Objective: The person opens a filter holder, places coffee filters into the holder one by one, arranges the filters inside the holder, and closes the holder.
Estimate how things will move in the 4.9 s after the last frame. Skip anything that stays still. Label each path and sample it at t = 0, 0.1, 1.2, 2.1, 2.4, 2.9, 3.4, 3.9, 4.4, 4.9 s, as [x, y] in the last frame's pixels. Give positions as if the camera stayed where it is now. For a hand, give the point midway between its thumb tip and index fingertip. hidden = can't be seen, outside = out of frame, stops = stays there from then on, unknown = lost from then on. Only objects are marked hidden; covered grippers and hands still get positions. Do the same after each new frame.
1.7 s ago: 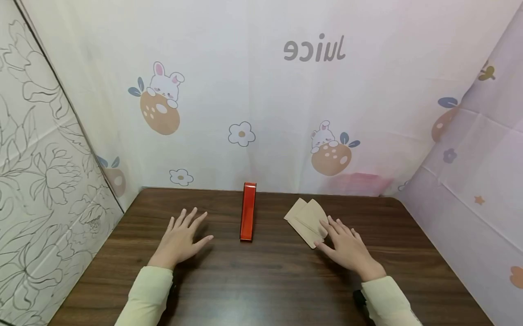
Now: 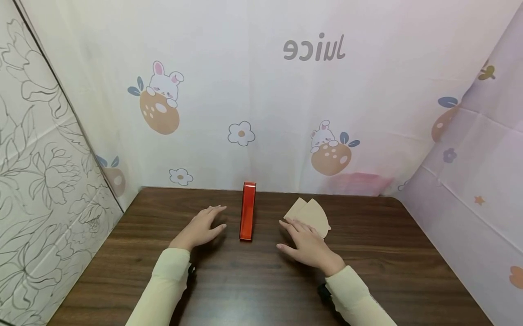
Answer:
left hand: [232, 217] [234, 217] [243, 207] [251, 200] [251, 198] [251, 198] [252, 199] [252, 201] stops
right hand: [287, 235] [284, 235] [267, 232] [257, 225] [257, 224] [255, 221] [253, 220] [253, 221] stops

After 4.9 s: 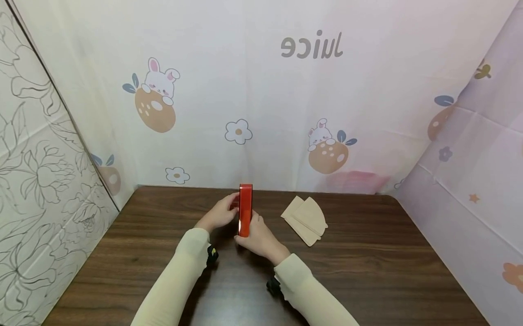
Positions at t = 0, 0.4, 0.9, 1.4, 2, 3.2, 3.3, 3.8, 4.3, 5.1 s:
orange filter holder with translucent hinged lid: [245, 212] [245, 213] [245, 217] [247, 219] [250, 223] [254, 234] [254, 234] [255, 236] [257, 238] [258, 239]
left hand: [249, 202] [248, 202] [247, 207] [248, 208] [248, 212] [250, 229] [251, 230] [252, 231] [253, 233] [253, 236]
right hand: [249, 223] [250, 225] [250, 230] [252, 233] [259, 237] [270, 246] [270, 247] [272, 249] [274, 251] [276, 250]

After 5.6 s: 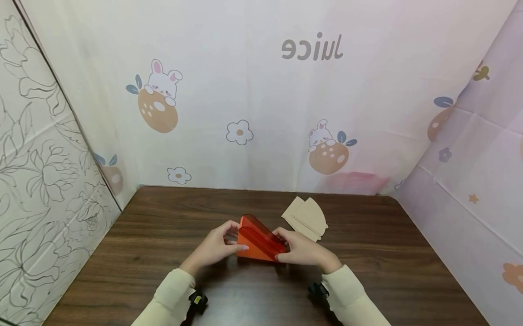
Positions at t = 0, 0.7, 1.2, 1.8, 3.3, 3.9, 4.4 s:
orange filter holder with translucent hinged lid: [259, 241] [260, 245] [260, 247] [259, 250] stops
left hand: [253, 241] [253, 246] [254, 249] [253, 253] stops
right hand: [281, 250] [282, 254] [282, 256] [282, 260] [277, 255] [269, 249] [260, 245]

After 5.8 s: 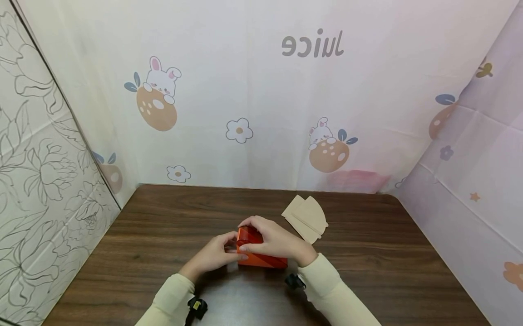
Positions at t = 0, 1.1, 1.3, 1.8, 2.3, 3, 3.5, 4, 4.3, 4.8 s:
right hand: [248, 240] [250, 240] [251, 239] [258, 238] [269, 236] [285, 236] [299, 237] [313, 239] [317, 240] [321, 242]

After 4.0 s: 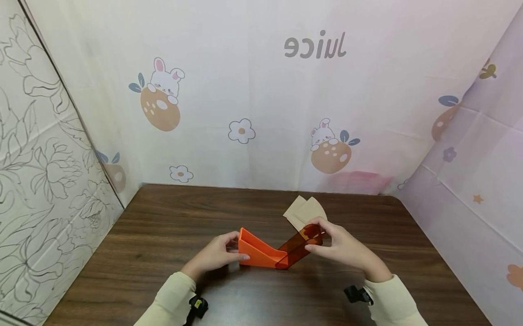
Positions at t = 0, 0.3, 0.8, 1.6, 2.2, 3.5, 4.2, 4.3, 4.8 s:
right hand: [314, 240] [318, 241] [323, 243] [325, 244] [325, 241] [331, 215] [329, 210] stops

